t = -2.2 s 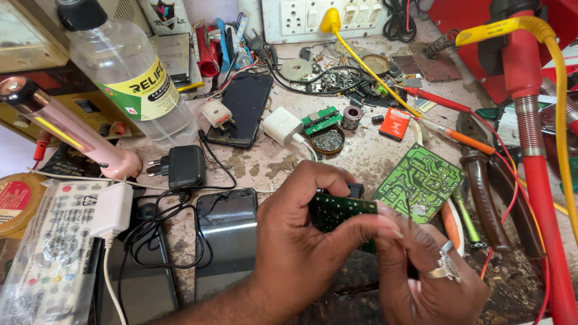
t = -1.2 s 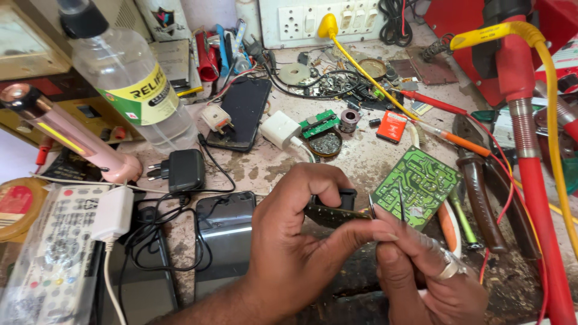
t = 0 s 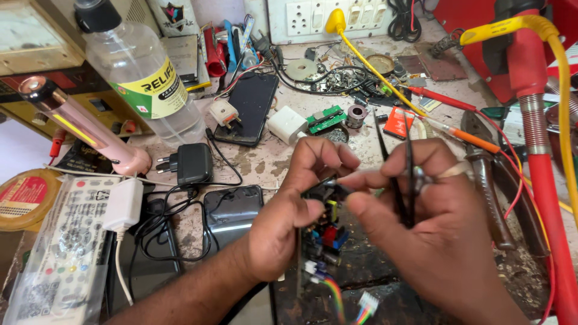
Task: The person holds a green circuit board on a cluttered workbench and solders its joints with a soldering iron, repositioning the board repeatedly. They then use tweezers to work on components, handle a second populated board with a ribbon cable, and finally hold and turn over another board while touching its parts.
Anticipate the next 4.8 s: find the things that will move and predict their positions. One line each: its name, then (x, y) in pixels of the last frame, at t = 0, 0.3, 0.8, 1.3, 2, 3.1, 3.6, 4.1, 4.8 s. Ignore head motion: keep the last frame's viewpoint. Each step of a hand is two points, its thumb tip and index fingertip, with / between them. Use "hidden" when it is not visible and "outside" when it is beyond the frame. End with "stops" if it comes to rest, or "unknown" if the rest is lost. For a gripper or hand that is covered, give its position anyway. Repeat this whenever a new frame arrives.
dark green circuit board with ribbon cable: (323, 230) (321, 222) (337, 202) (343, 224) (357, 209) (370, 212) (365, 203) (348, 189) (338, 217)
black metal tweezers: (401, 176) (436, 177) (434, 167) (460, 199) (482, 171) (444, 157) (419, 150) (416, 153) (417, 206)
left hand: (321, 203)/(342, 160) (308, 167)/(353, 151) (334, 155)/(365, 151) (361, 204)/(354, 186) (384, 230)/(374, 164) (367, 224)/(366, 196) (367, 218)/(380, 181) (362, 218)/(371, 196) (347, 182)/(342, 176)
right hand: (363, 202)/(390, 169) (396, 189)/(422, 160) (412, 186)/(428, 162) (484, 166)/(458, 140) (431, 188)/(445, 158) (388, 194)/(395, 179) (387, 172)/(388, 159) (388, 170)/(390, 159) (398, 230)/(402, 191)

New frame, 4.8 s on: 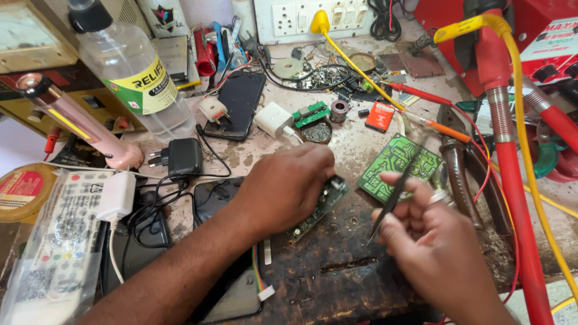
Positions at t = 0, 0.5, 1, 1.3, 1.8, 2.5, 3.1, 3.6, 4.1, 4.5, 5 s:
dark green circuit board with ribbon cable: (322, 206) (318, 212) (315, 196) (318, 200) (317, 199) (326, 195) (329, 201) (333, 201) (338, 204) (330, 208) (330, 207)
black metal tweezers: (396, 194) (354, 209) (348, 213) stops
left hand: (329, 173)/(325, 167) (327, 183)/(320, 178) (318, 209)/(307, 162) (337, 231)/(305, 179) (328, 222)/(308, 177) (331, 211)/(318, 170) (336, 225)/(317, 183) (337, 225)/(322, 178) (333, 219)/(325, 181) (334, 230)/(322, 186) (339, 234)/(317, 188)
right hand: (380, 218)/(383, 181) (368, 209)/(371, 194) (327, 185)/(330, 173) (325, 186)/(331, 179) (326, 181)/(335, 180) (335, 179)/(343, 170) (336, 182)/(339, 174) (348, 188)/(347, 179) (346, 186)/(351, 182) (342, 182)/(347, 171) (373, 152)/(372, 154)

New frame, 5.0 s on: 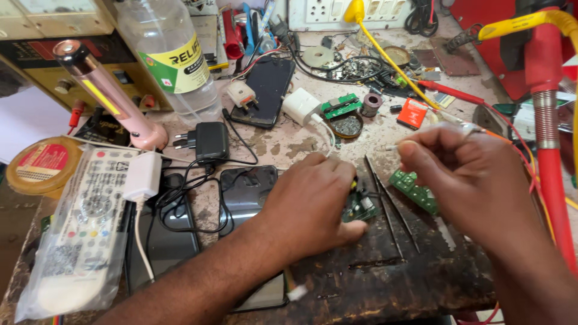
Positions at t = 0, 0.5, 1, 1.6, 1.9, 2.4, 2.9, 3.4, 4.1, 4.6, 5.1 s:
dark green circuit board with ribbon cable: (359, 203) (366, 212) (366, 212) (366, 212) (366, 212) (366, 212) (366, 212) (366, 212) (366, 212) (366, 206) (369, 202)
small glass fuse: (391, 147) (399, 174) (408, 175) (402, 173) (395, 178) (392, 179) (395, 176) (396, 175) (425, 162) (410, 175) (376, 203)
left hand: (362, 231)/(342, 183) (387, 177)/(388, 168) (371, 158)/(387, 174) (393, 186)/(396, 176) (387, 180)/(392, 169) (384, 179)/(385, 177) (384, 179)/(383, 165) (378, 173)/(384, 165) (380, 194)/(349, 148) (359, 242)/(348, 183) (356, 234)/(359, 180)
right hand: (405, 150)/(402, 152) (417, 185)/(412, 167) (421, 184)/(428, 169) (413, 184)/(413, 169) (403, 191)/(406, 176) (396, 194)/(411, 175) (409, 189)/(406, 165) (407, 190)/(411, 172) (431, 178)/(430, 152) (423, 184)/(418, 165) (391, 210)/(385, 194)

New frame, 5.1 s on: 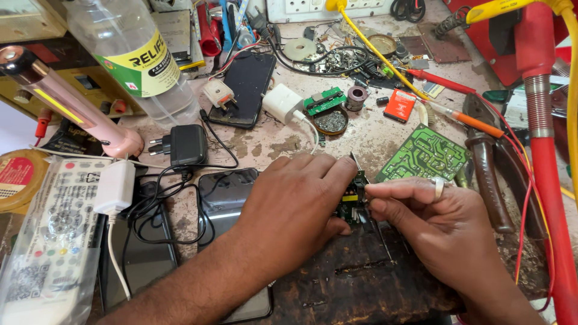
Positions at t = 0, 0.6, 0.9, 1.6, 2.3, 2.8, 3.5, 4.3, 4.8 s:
dark green circuit board with ribbon cable: (352, 204) (351, 204) (354, 204) (360, 195) (356, 192) (358, 190) (402, 186) (373, 174) (366, 185)
left hand: (345, 235)/(345, 179) (348, 233)/(346, 182) (347, 232)/(347, 180) (362, 223)/(358, 166) (363, 219)/(353, 162) (365, 222)/(356, 160) (370, 208)/(382, 170) (381, 213)/(382, 138) (373, 211)/(375, 156)
right hand: (381, 207)/(374, 191) (373, 200)/(370, 188) (374, 200)/(384, 188) (389, 196)/(376, 166) (390, 184)/(373, 163) (402, 187)/(385, 154) (405, 208)/(406, 171) (394, 224)/(401, 158) (369, 244)/(395, 181)

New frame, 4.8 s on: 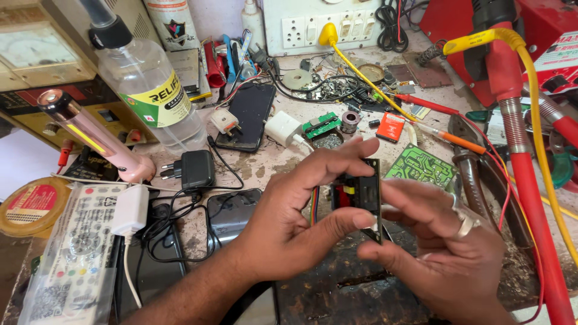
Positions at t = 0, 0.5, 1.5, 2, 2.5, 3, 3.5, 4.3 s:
dark green circuit board with ribbon cable: (359, 197) (354, 195) (378, 185) (405, 190) (400, 167) (379, 178) (392, 186) (381, 206)
left hand: (368, 222)/(367, 172) (378, 245)/(364, 152) (340, 181)/(348, 150) (366, 220)/(373, 159) (374, 209)/(341, 132) (351, 188)/(359, 163) (359, 212)/(376, 151) (378, 241)/(386, 188)
right hand: (368, 255)/(388, 194) (386, 224)/(394, 183) (446, 183)/(413, 165) (460, 195)/(447, 173) (433, 216)/(453, 186) (366, 228)/(404, 159) (377, 220)/(418, 138) (357, 251)/(395, 154)

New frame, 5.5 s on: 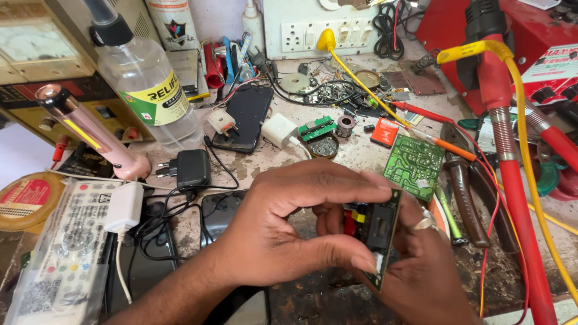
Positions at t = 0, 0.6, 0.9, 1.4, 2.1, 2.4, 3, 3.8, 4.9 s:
dark green circuit board with ribbon cable: (374, 230) (385, 206) (394, 183) (348, 169) (357, 170) (356, 168) (333, 151) (354, 170) (336, 157)
left hand: (358, 263)/(371, 197) (354, 242)/(361, 162) (340, 178)/(335, 124) (333, 185)/(313, 136) (338, 185)/(332, 145) (347, 186)/(334, 148) (328, 166)/(307, 130) (341, 194)/(322, 155) (323, 158)/(307, 135)
right hand: (341, 257)/(368, 180) (352, 239)/(377, 168) (434, 214)/(382, 194) (373, 244)/(365, 213) (387, 234)/(364, 228) (381, 218)/(382, 212) (370, 230)/(362, 211) (382, 211)/(378, 207) (388, 250)/(387, 238)

